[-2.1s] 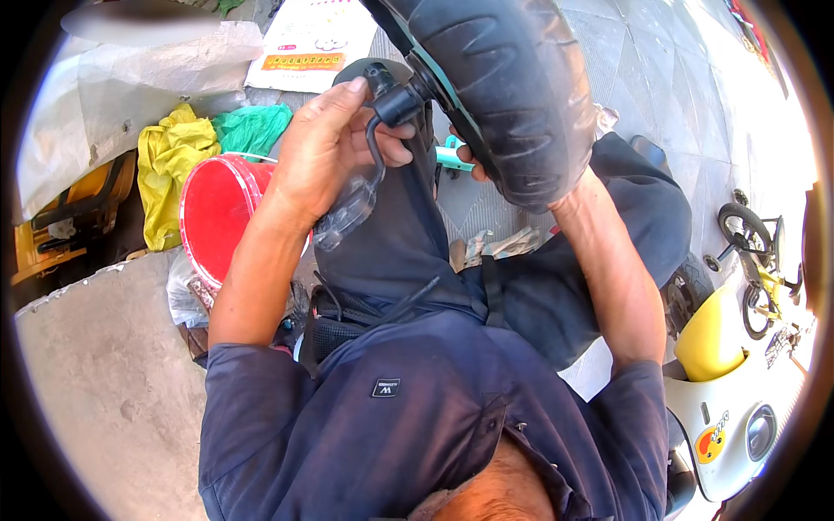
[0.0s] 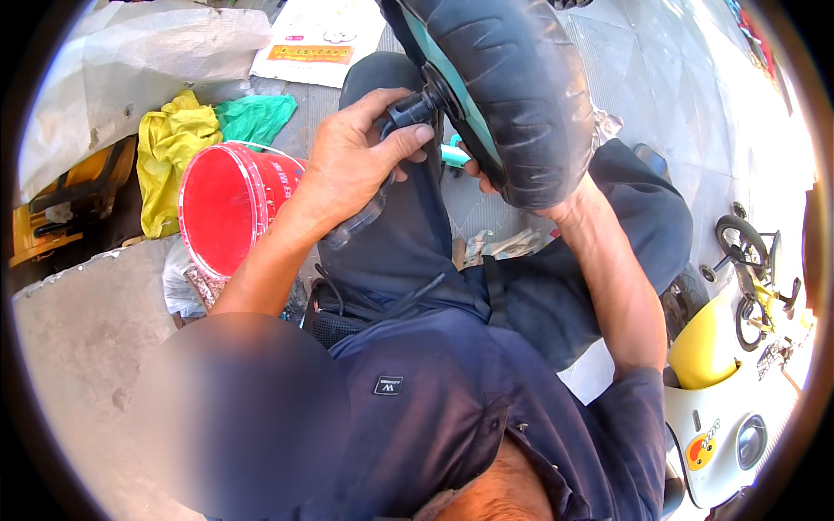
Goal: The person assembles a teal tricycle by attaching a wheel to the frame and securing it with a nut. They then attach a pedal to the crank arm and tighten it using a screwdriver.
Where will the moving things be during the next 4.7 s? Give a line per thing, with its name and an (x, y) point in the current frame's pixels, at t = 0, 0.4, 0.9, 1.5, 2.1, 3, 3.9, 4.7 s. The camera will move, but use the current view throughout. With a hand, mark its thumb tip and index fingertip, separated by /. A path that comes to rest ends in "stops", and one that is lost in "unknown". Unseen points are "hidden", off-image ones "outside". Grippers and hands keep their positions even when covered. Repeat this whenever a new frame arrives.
black and teal tricycle wheel with pedals: (502, 91) (499, 133) (428, 156) (428, 164) (416, 169) (416, 165) (431, 182) (454, 170)
left hand: (425, 136)/(418, 104) (438, 173)/(432, 152) (383, 193)/(380, 159) (370, 208)/(366, 166) (367, 221)/(362, 173) (360, 206)/(355, 170) (368, 202)/(390, 167) unknown
right hand: (514, 104)/(468, 110) (525, 149)/(509, 131) (509, 165)/(497, 150) (541, 174)/(556, 180) (535, 153)/(519, 139) (530, 151)/(513, 122) (556, 149)/(515, 129) (555, 154)/(515, 148)

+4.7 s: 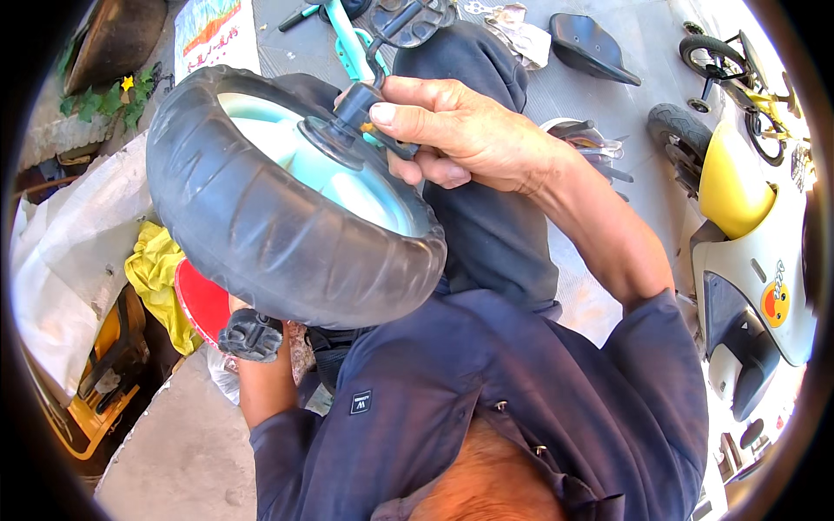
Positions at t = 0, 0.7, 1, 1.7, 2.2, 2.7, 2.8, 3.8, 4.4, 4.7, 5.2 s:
black and teal tricycle wheel with pedals: (294, 195) (303, 200) (324, 186) (310, 186) (309, 185) (308, 185) (308, 186) (307, 187) (306, 189) (305, 191) (302, 209)
right hand: (373, 109)/(354, 124) (376, 119)/(375, 143) (394, 131)/(417, 98) (399, 125)/(380, 86) (400, 124)/(377, 81) (427, 114)/(378, 77) (425, 114)/(376, 82) (418, 138)/(403, 88) (395, 112)/(368, 108) (387, 84)/(363, 108) (388, 126)/(363, 124)

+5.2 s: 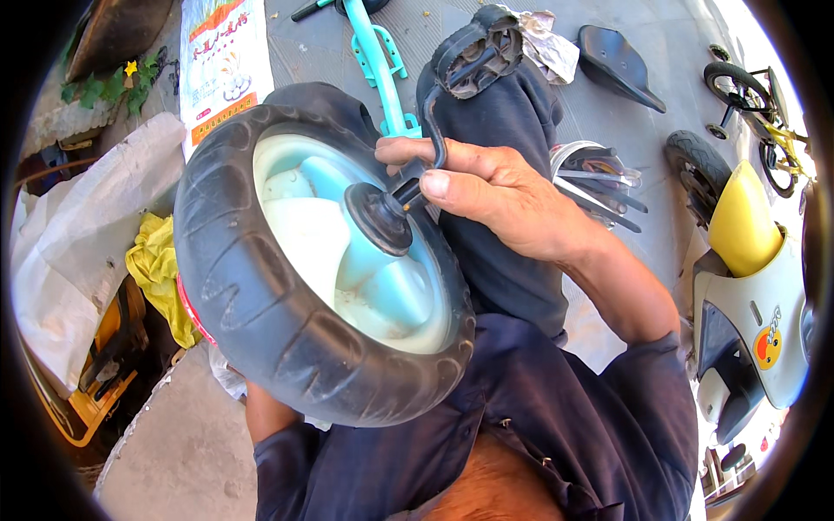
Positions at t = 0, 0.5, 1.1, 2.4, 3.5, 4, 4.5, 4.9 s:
black and teal tricycle wheel with pedals: (326, 258) (325, 259) (330, 272) (354, 269) (350, 275) (351, 271) (355, 271) (360, 267)
right hand: (426, 181)/(392, 158) (437, 202)/(398, 168) (435, 221)/(405, 194) (448, 245)/(421, 192) (461, 232)/(415, 203) (455, 233)/(426, 192) (453, 245)/(432, 202) (446, 246)/(442, 206)

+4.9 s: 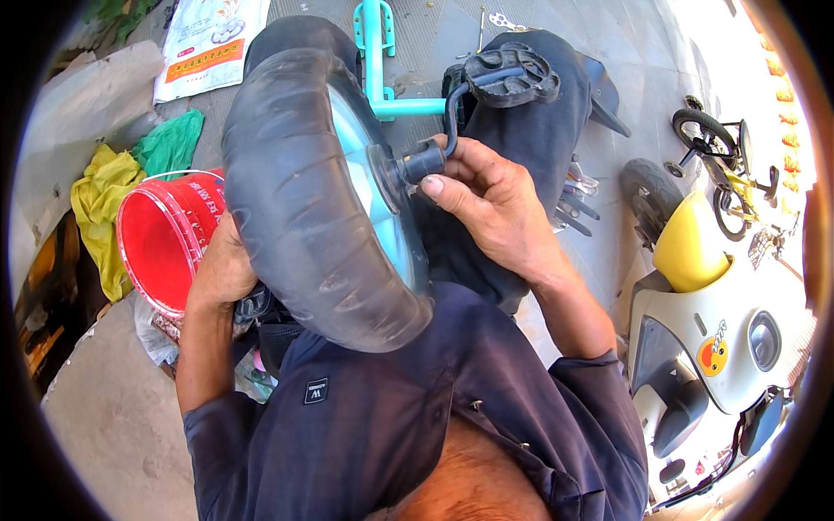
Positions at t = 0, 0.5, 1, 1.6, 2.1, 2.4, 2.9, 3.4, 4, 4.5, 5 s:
black and teal tricycle wheel with pedals: (327, 198) (327, 199) (326, 198) (330, 198) (327, 201) (325, 202) (328, 198) (334, 197) (342, 194) (376, 156) (408, 143)
left hand: (291, 236)/(297, 203) (291, 231)/(295, 201) (286, 226)/(291, 195) (295, 236)/(296, 199) (289, 233)/(294, 201) (286, 233)/(293, 204) (291, 228)/(300, 202) (301, 231)/(307, 202) (305, 229)/(309, 192) (311, 210)/(308, 155) (308, 200)/(304, 154)
right hand: (425, 183)/(423, 149) (441, 192)/(460, 133) (443, 231)/(438, 139) (451, 199)/(455, 165) (434, 182)/(420, 140) (438, 185)/(417, 144) (431, 169)/(416, 139) (435, 166)/(425, 129) (440, 168)/(430, 121) (454, 135)/(443, 96) (458, 127)/(449, 102)

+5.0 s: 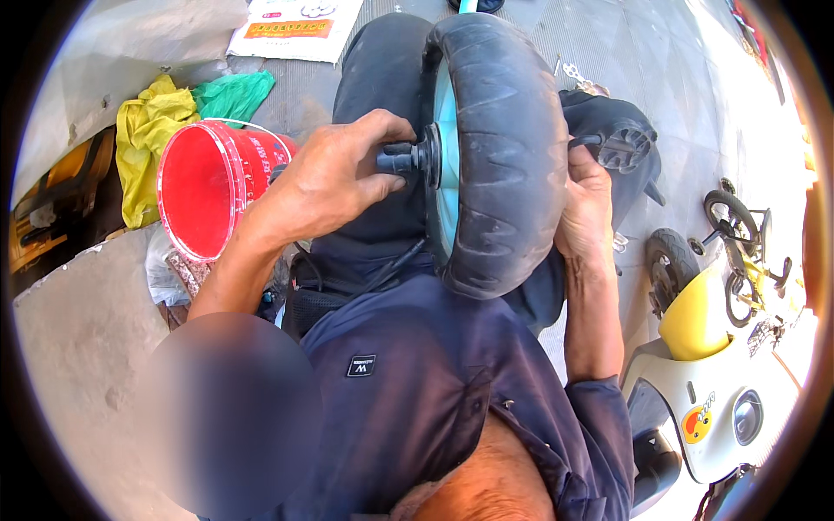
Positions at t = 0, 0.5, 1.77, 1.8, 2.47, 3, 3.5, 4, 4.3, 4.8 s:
black and teal tricycle wheel with pedals: (495, 156) (487, 143) (460, 118) (456, 117) (499, 128) (499, 128) (466, 100) outside outside outside
left hand: (391, 180)/(401, 137) (385, 155)/(403, 115) (382, 125)/(391, 90) (382, 125)/(391, 91) (400, 142)/(409, 100) (409, 143)/(414, 109) (395, 111)/(403, 85) (416, 1)/outside outside outside
right hand: (539, 155)/(533, 133) (542, 143)/(526, 129) (570, 94)/(528, 106) (569, 94)/(527, 104) (582, 104)/(543, 109) (584, 98)/(547, 101) (573, 65)/(534, 74) outside outside outside

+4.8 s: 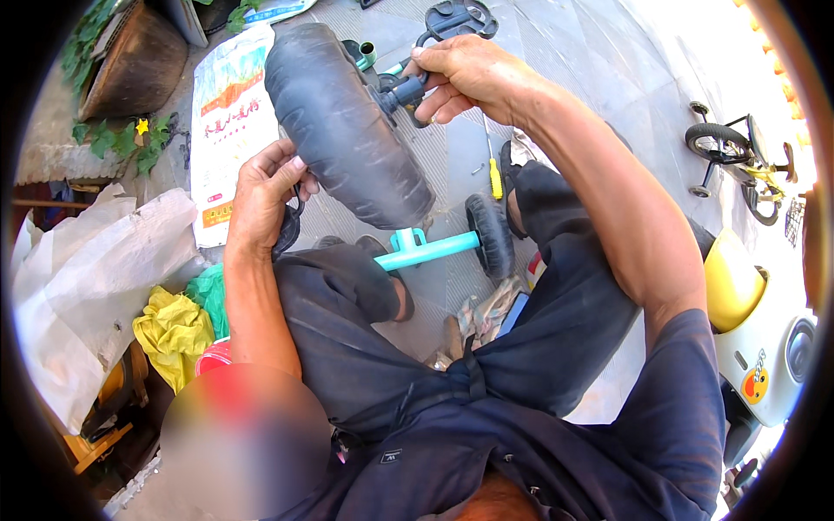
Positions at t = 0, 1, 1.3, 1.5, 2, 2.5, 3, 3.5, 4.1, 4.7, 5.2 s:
black and teal tricycle wheel with pedals: (349, 126) (364, 116) (366, 112) (363, 106) (326, 54) (305, 60) (347, 53) (309, 48) (311, 57) (318, 67) (318, 73)
left hand: (303, 161)/(310, 149) (305, 155)/(311, 141) (304, 153)/(309, 137) (303, 149)/(308, 132) (263, 91)/(268, 79) (262, 86)/(274, 79) (296, 84)/(297, 75) (282, 86)/(276, 68) (281, 94)/(277, 73) (291, 100)/(284, 82) (297, 103)/(285, 81)
right hand: (417, 55)/(413, 78) (406, 84)/(409, 80) (404, 81)/(409, 81) (399, 75)/(407, 78) (356, 23)/(368, 24) (352, 21)/(363, 28) (375, 17)/(384, 21) (354, 12)/(361, 20) (359, 22)/(360, 27) (369, 41)/(362, 31) (372, 46)/(363, 36)

